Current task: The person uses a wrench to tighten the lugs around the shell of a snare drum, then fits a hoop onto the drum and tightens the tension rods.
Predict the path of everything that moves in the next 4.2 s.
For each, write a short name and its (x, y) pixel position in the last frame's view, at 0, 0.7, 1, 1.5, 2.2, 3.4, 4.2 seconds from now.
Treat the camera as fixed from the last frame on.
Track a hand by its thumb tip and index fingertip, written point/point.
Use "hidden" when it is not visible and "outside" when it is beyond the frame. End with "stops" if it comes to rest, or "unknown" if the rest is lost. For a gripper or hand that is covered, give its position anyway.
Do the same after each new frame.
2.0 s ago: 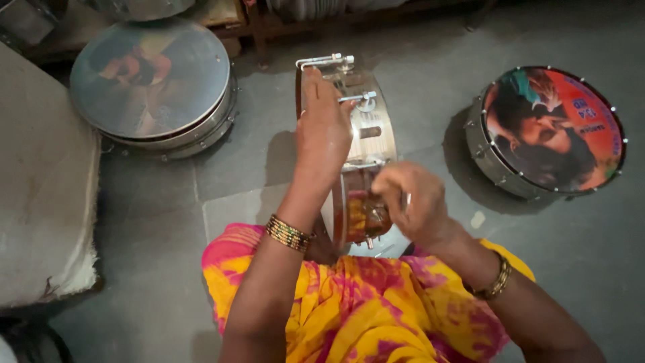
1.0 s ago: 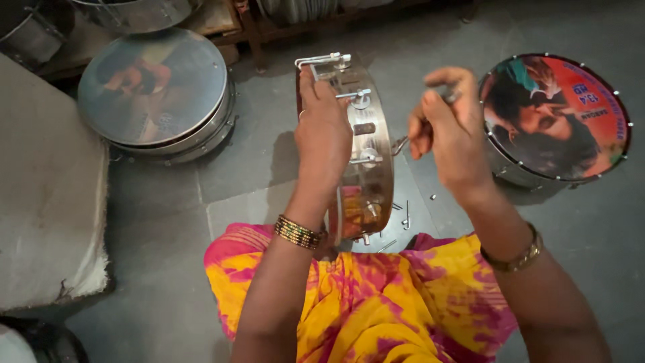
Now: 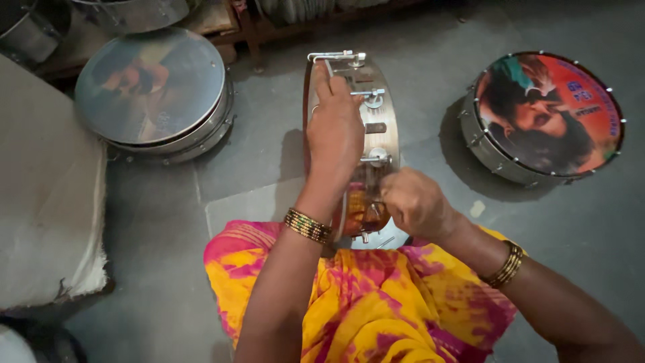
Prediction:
steel wrench: (389, 176) (414, 122) (397, 117) (385, 184) (397, 117) (392, 121) (413, 116)
right hand: (388, 197)/(388, 199) (419, 95)/(418, 88) (388, 90)/(389, 91) (384, 219)/(378, 216) (392, 88)/(388, 88) (382, 97)/(380, 96) (415, 87)/(411, 87)

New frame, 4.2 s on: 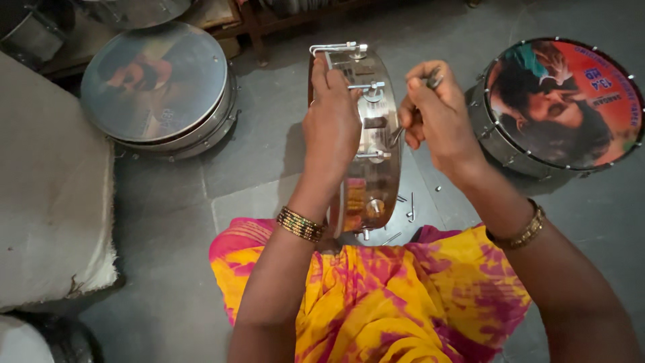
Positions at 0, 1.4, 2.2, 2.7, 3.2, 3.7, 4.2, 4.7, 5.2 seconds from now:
steel wrench: (413, 111) (400, 116) (398, 173) (415, 188) hidden hidden hidden hidden hidden
right hand: (415, 81)/(411, 80) (388, 94)/(387, 101) (387, 159)/(383, 144) (400, 175)/(392, 154) (388, 159)/(388, 141) (386, 162)/(389, 145) (386, 161)/(390, 146) (390, 165)/(394, 147) (391, 164)/(394, 150)

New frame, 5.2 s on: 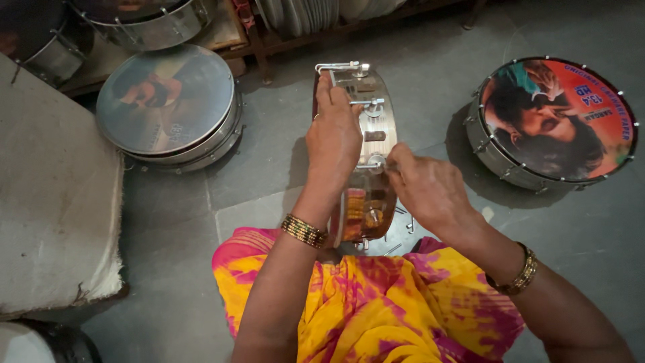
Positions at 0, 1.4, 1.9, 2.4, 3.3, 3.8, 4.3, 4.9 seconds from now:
steel wrench: hidden hidden hidden (434, 95) (422, 97) (416, 97) (393, 80) (388, 135)
hooked metal tension rod: (368, 166) hidden (396, 224) hidden hidden hidden hidden hidden
hooked metal tension rod: (364, 102) (364, 102) (364, 102) (372, 98) (353, 87) (361, 97) (349, 95) (351, 99)
left hand: (360, 105)/(342, 101) (348, 113)/(349, 102) (364, 112)/(353, 102) (367, 111)/(361, 101) (357, 106)/(345, 98) (355, 108)/(342, 104) (364, 113)/(349, 105) (364, 109)/(350, 104)
right hand: (390, 174)/(392, 161) (357, 183)/(354, 174) (395, 227)/(396, 224) (459, 30)/(446, 42) (385, 89)/(384, 90) (424, 56)/(424, 62) (377, 13)/(382, 26) (372, 164)/(377, 155)

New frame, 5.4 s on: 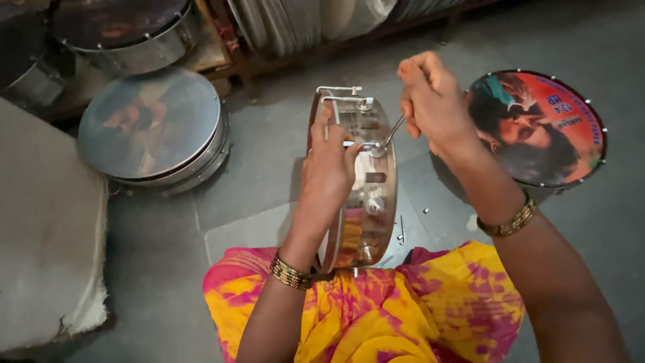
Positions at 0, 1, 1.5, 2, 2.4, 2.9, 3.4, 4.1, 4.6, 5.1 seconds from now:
steel wrench: (401, 121) (404, 137) (392, 115) (379, 136) (409, 143) (384, 128) (390, 171) (402, 146) (409, 130) hidden
hooked metal tension rod: (359, 144) (351, 142) (351, 146) (352, 147) (356, 150) (358, 160) (350, 150) stops
left hand: (359, 145)/(346, 138) (348, 144)/(336, 137) (348, 149)/(337, 142) (351, 149)/(339, 143) (353, 154)/(341, 148) (358, 162)/(345, 156) (346, 153)/(335, 146) (346, 153)/(332, 139) stops
right hand: (404, 64)/(401, 75) (407, 111)/(411, 109) (387, 47)/(386, 73) (378, 106)/(377, 112) (428, 111)/(417, 124) (363, 72)/(367, 97) (388, 185)/(391, 187) (378, 146)/(381, 143) (385, 156)/(382, 149) (377, 143)/(378, 142)

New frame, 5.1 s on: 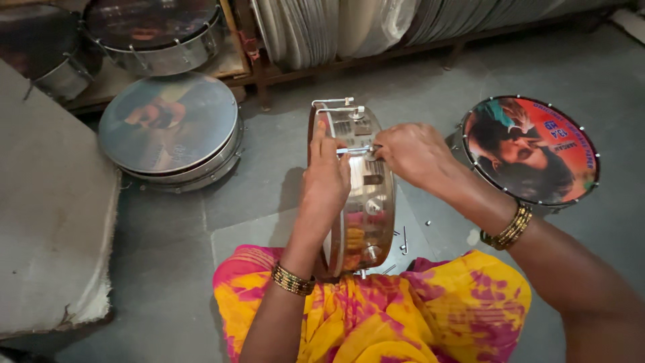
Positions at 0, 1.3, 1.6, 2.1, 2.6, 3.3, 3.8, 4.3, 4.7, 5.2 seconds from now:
left hand: (348, 157)/(338, 144) (349, 156)/(340, 144) (350, 155)/(332, 130) (348, 155)/(329, 130) (348, 158)/(342, 144) (349, 157)/(344, 144) (347, 157)/(336, 141) (349, 157)/(333, 138) (362, 161)/(319, 125) (341, 157)/(314, 129)
right hand: (381, 148)/(382, 148) (385, 146)/(384, 139) (382, 150)/(382, 141) (386, 151)/(387, 137) (385, 152)/(380, 134) (386, 147)/(379, 134) (381, 154)/(385, 138) (374, 148)/(365, 133) (358, 143)/(361, 139) (423, 213)/(428, 212)

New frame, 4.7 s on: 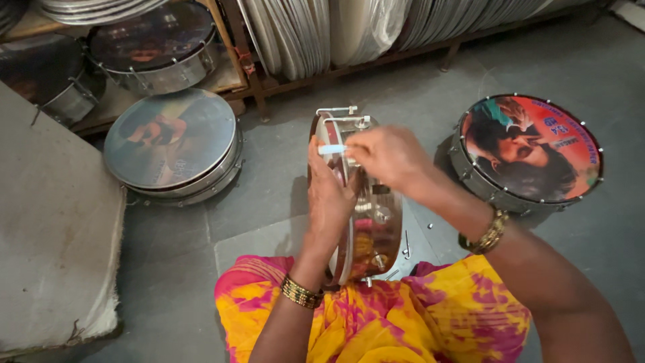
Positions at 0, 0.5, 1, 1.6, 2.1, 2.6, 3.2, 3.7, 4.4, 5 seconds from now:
chrome snare drum: (357, 197) (349, 196) (351, 192) (356, 197) (351, 185) (344, 169) (337, 175) (335, 174) stops
steel wrench: hidden (448, 239) (407, 266) hidden hidden (389, 235) (419, 196) (395, 141) (371, 148) (376, 151)
left hand: (354, 168)/(310, 135) (334, 165)/(306, 139) (330, 120)/(300, 86) (337, 116)/(317, 111) (328, 120)/(309, 120) (348, 161)/(333, 158) (328, 144)/(320, 123) (329, 137)/(329, 113) (336, 143)/(333, 117) (334, 138)/(330, 116)
right hand: (348, 151)/(351, 147) (422, 217)/(426, 215) (391, 241)/(388, 231) (364, 286)/(361, 270) (370, 263)/(373, 252) (382, 243)/(387, 235) (424, 178)/(419, 165) (405, 116)/(401, 109) (365, 120)/(371, 127) (381, 142)/(393, 148)

